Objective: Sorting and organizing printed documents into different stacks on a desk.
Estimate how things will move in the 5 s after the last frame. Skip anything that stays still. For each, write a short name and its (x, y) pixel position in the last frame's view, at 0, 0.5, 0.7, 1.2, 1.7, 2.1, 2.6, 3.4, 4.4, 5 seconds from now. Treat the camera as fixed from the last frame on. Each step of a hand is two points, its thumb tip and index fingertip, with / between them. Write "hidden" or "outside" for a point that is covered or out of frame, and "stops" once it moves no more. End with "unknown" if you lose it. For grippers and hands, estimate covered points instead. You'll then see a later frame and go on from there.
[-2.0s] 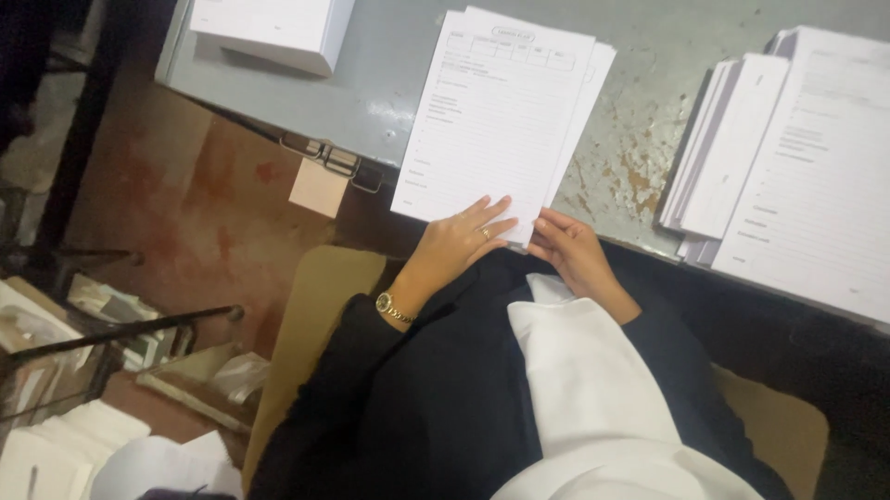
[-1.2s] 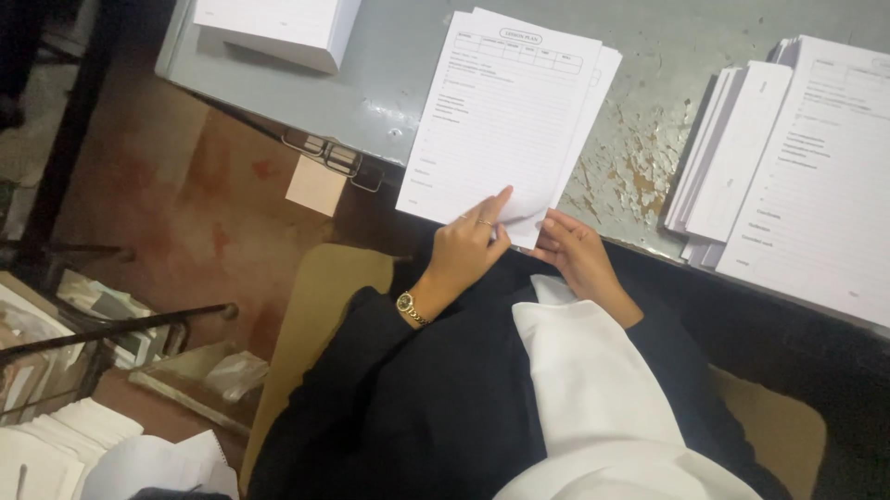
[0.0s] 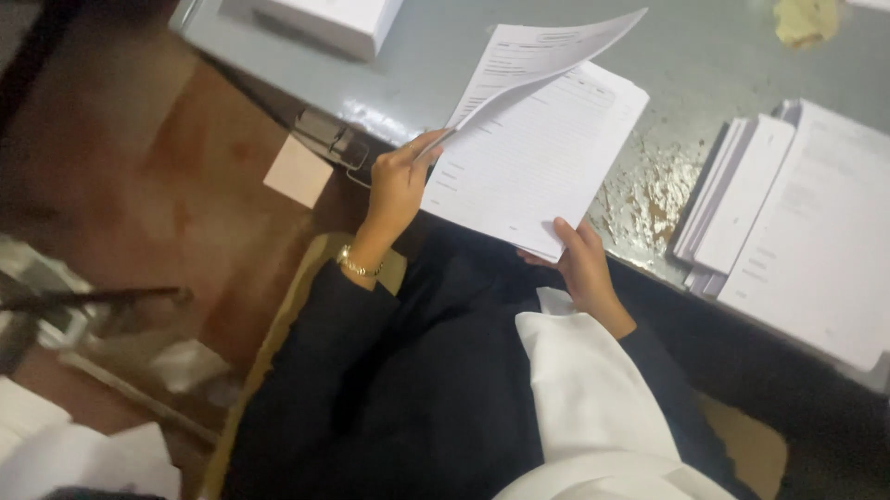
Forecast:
sheaf of white printed forms: (535, 150) (680, 185) (765, 188) (563, 134) (534, 154) (543, 161) (580, 220) (653, 162) (626, 179) (626, 180)
left hand: (436, 146)/(447, 135) (425, 180)/(468, 154) (465, 190)/(493, 180) (468, 234)/(465, 172) (452, 186)/(448, 184) (477, 207)/(475, 191) (432, 185)/(476, 199) (521, 170)/(498, 147) (523, 151)/(499, 122) (623, 207)/(596, 128)
right hand: (557, 217)/(552, 215) (701, 318)/(708, 268) (800, 297)/(839, 268) (600, 210)/(615, 184) (566, 214)/(569, 208) (584, 271)/(557, 279) (628, 279)/(645, 255) (723, 232)/(744, 215) (677, 221)/(731, 209) (675, 228)/(712, 201)

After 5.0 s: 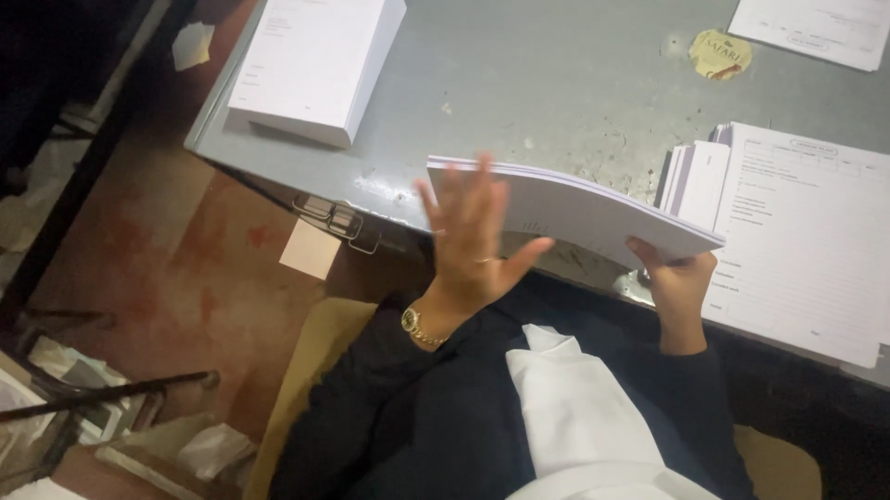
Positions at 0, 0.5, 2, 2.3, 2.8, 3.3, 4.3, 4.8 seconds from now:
sheaf of white printed forms: (577, 211) (580, 215) (561, 208) (557, 210) (528, 219) (489, 205) (550, 208) (562, 209)
left hand: (554, 235)/(503, 176) (531, 212)/(488, 146) (466, 217)/(449, 198) (419, 193)/(452, 192) (493, 266)/(474, 243) (419, 253)/(436, 230) (439, 247)/(433, 230) (462, 224)/(453, 206)
right hand: (629, 247)/(657, 218) (628, 253)/(652, 234) (628, 234)/(638, 249) (615, 241)/(620, 229) (565, 262)/(571, 246) (502, 281)/(504, 259) (606, 258)/(621, 245) (610, 240)/(633, 227)

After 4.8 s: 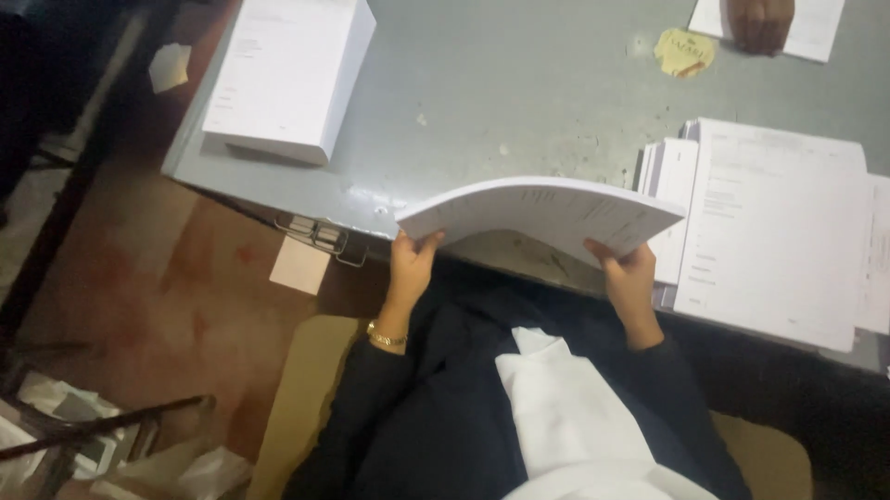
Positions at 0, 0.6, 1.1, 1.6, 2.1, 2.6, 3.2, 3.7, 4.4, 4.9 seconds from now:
sheaf of white printed forms: (540, 214) (538, 214) (526, 205) (483, 229) (506, 228) (512, 221) (509, 256) (511, 260) (510, 250) (505, 254)
left hand: (443, 233)/(433, 216) (442, 232)/(435, 216) (432, 234)/(426, 236) (421, 268)/(418, 266) (472, 288)/(467, 287) (443, 281)/(456, 275) (451, 270)/(456, 272) (454, 273)/(456, 275) (453, 276)/(445, 274) (448, 274)/(435, 270)
right hand: (588, 242)/(610, 227) (589, 245)/(603, 229) (587, 256)/(598, 241) (572, 247)/(568, 236) (518, 279)/(549, 252) (547, 262)/(561, 225) (554, 278)/(568, 247) (547, 272)/(567, 254) (547, 264)/(564, 252) (546, 280)/(564, 266)

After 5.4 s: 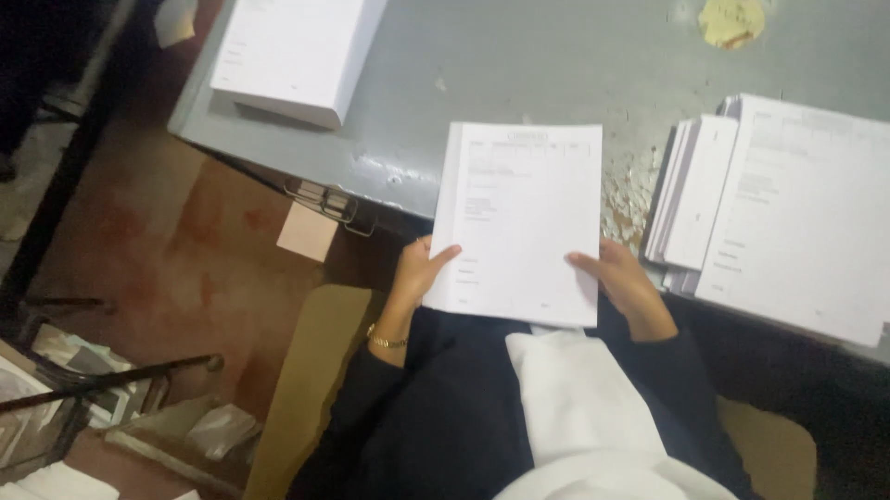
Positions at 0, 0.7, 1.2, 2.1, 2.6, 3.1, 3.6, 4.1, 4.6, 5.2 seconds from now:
sheaf of white printed forms: (517, 222) (516, 234) (519, 227) (519, 188) stops
left hand: (461, 249)/(447, 245) (464, 256)/(448, 249) (465, 250)/(443, 239) (457, 203)/(428, 183) (454, 196)/(425, 174) (501, 188)/(492, 157) (494, 179)/(501, 169) (506, 187)/(514, 185) stops
right hand: (563, 257)/(572, 245) (548, 261)/(564, 250) (558, 261)/(574, 251) (547, 221)/(562, 219) (547, 218)/(562, 216) stops

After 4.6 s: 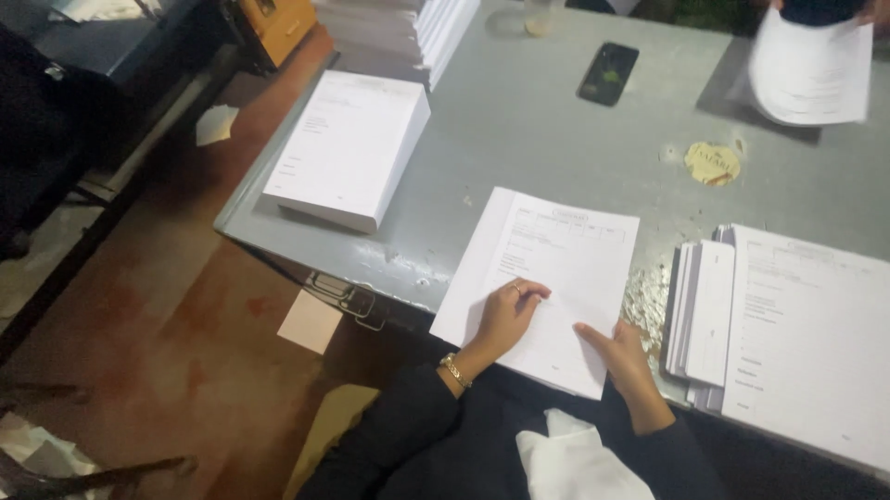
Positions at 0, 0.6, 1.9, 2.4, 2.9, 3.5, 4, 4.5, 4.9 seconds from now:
left hand: (538, 294)/(547, 295) (541, 295)/(550, 295) (470, 281)/(442, 245) (472, 285)/(446, 248) (439, 256)/(427, 218) (446, 292)/(463, 308) (446, 291)/(461, 308) (451, 289)/(464, 306) (453, 289)/(466, 304)

